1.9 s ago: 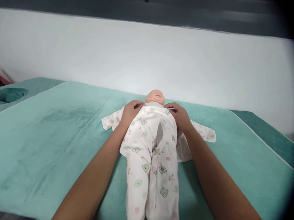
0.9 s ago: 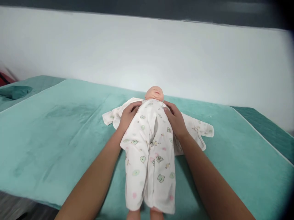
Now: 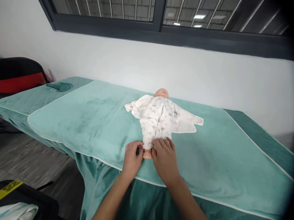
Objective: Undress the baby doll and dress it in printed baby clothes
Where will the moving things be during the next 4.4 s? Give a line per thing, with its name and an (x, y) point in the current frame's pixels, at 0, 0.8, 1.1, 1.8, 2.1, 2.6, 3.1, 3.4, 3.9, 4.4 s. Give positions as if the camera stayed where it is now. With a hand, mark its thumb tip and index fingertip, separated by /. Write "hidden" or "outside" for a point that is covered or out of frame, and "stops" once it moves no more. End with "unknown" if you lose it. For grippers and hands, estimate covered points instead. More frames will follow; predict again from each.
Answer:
white printed baby pants: (157, 122) (157, 126) (159, 123) (159, 125) (158, 125) (159, 127) (155, 130) (154, 130) (154, 131) (162, 134)
left hand: (142, 149)/(144, 146) (146, 160)/(153, 150) (160, 160)/(165, 150) (162, 158)/(164, 160) (159, 160)/(163, 155) (156, 159)/(159, 158) (154, 100)/(155, 99) (156, 98)/(154, 100) (150, 101)/(151, 101) (146, 123)/(148, 116)
right hand: (156, 148)/(151, 147) (168, 159)/(167, 153) (168, 157)/(167, 159) (170, 165)/(170, 167) (170, 165)/(170, 168) (171, 165)/(170, 169) (165, 100)/(163, 98) (166, 100)/(163, 98) (169, 104)/(168, 100) (167, 132)/(164, 127)

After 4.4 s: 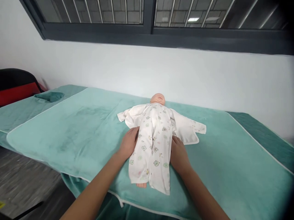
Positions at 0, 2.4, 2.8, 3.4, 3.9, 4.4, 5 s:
white printed baby shirt: (178, 125) (181, 127) (182, 127) (181, 128) (182, 128) (169, 125) (163, 124)
left hand: (141, 135)/(144, 127) (136, 144)/(141, 137) (137, 146)/(141, 146) (138, 146)/(144, 148) (136, 144)/(140, 147) (135, 143)/(139, 145) (129, 136)/(129, 133)

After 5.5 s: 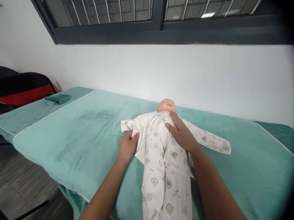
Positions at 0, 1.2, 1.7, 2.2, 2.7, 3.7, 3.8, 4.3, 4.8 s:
left hand: (138, 132)/(138, 134) (153, 135)/(155, 140) (168, 110)/(171, 112) (168, 110)/(168, 113) (169, 109)/(170, 111) (167, 110)/(169, 111) (167, 111)/(169, 111) (167, 113)/(169, 111) (168, 110)/(168, 114)
right hand: (166, 124)/(168, 112) (179, 112)/(184, 117) (174, 115)/(177, 121) (172, 110)/(171, 112) (173, 110)/(171, 111) (172, 111)/(168, 114) (171, 112)/(169, 113) (170, 115)/(170, 111) (174, 115)/(170, 114)

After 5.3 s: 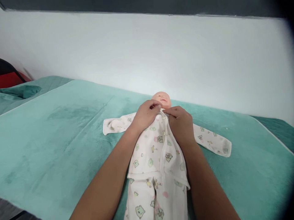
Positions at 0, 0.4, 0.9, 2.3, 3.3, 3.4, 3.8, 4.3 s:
left hand: (160, 106)/(164, 108) (162, 116)/(163, 119) (162, 123)/(164, 124) (167, 119)/(164, 117) (165, 117)/(164, 118) (165, 117)/(164, 118) (166, 121)/(165, 118) (164, 119)/(165, 124)
right hand: (172, 115)/(162, 113) (165, 119)/(167, 121) (169, 121)/(168, 125) (173, 119)/(172, 123) (167, 124)/(169, 120) (165, 125)/(168, 120) (164, 125)/(169, 120) (170, 122)/(171, 123)

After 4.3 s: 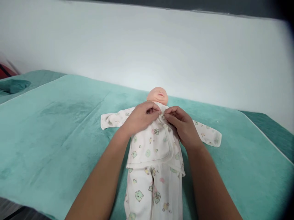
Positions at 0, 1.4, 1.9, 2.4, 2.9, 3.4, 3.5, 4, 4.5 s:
left hand: (161, 112)/(161, 117) (162, 133)/(155, 132) (161, 130)/(157, 131) (167, 125)/(163, 130) (168, 124)/(161, 131) (168, 128)/(162, 132) (168, 130)/(161, 132) (166, 122)/(163, 127) (160, 130)/(158, 134)
right hand: (166, 115)/(167, 116) (161, 134)/(166, 138) (164, 130)/(168, 136) (169, 120)/(173, 126) (169, 118)/(170, 127) (161, 132)/(166, 127) (161, 133)/(166, 127) (162, 133)/(167, 125) (165, 127)/(167, 126)

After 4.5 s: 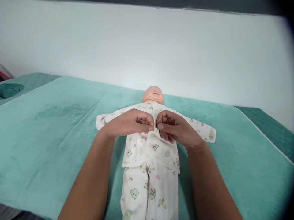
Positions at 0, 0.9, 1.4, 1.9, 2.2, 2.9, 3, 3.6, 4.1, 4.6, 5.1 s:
white printed baby pants: (149, 192) (149, 192) (149, 192) (149, 192) (149, 192) (149, 192) (149, 192) (149, 192) (149, 192) (151, 189) (154, 196)
white printed baby shirt: (152, 136) (146, 144) (144, 149) (144, 146) (145, 148) (153, 135) stops
left hand: (153, 129)/(151, 132) (124, 169)/(131, 160) (118, 171)/(120, 171) (118, 171)/(117, 176) (122, 172)/(123, 175) (105, 131)/(100, 117) (102, 126)/(102, 113) (94, 129)/(97, 113) (104, 134)/(98, 122) (102, 145)/(104, 133) (104, 144)/(107, 135)
right hand: (158, 126)/(160, 125) (163, 178)/(165, 160) (168, 174)/(161, 167) (155, 159)/(150, 150) (163, 161)/(155, 158) (197, 138)/(200, 128) (196, 134)/(200, 125) (212, 132)/(211, 126) (195, 154)/(196, 140) outside outside

